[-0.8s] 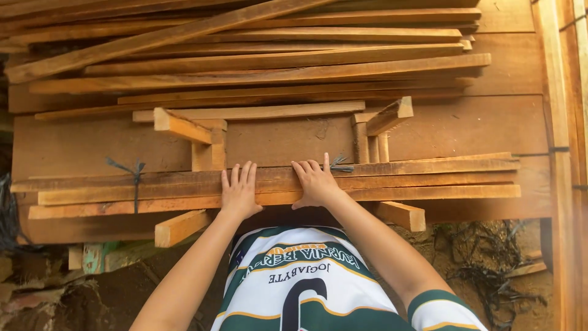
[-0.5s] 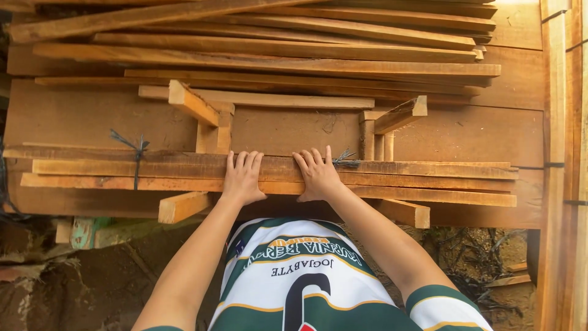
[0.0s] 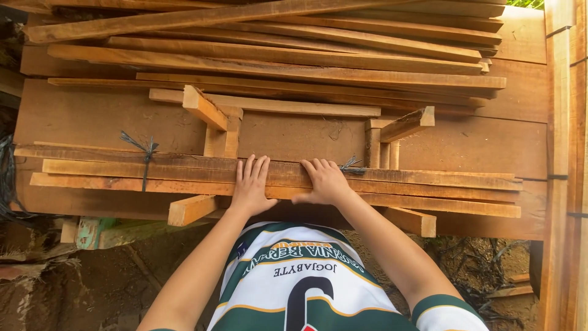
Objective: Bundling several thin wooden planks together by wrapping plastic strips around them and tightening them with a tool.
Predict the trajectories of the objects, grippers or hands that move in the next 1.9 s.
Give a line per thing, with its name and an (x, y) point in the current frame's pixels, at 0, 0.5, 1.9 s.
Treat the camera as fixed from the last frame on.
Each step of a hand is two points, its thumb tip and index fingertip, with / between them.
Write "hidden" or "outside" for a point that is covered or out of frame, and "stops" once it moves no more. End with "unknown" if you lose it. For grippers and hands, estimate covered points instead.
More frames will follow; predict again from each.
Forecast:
tied bundle of thin wooden planks: (274, 180) (269, 180) (336, 195)
left hand: (273, 201)/(268, 160) (240, 164)/(245, 183) (262, 210)/(299, 191)
right hand: (293, 202)/(303, 161) (306, 154)/(329, 165) (439, 239)/(458, 206)

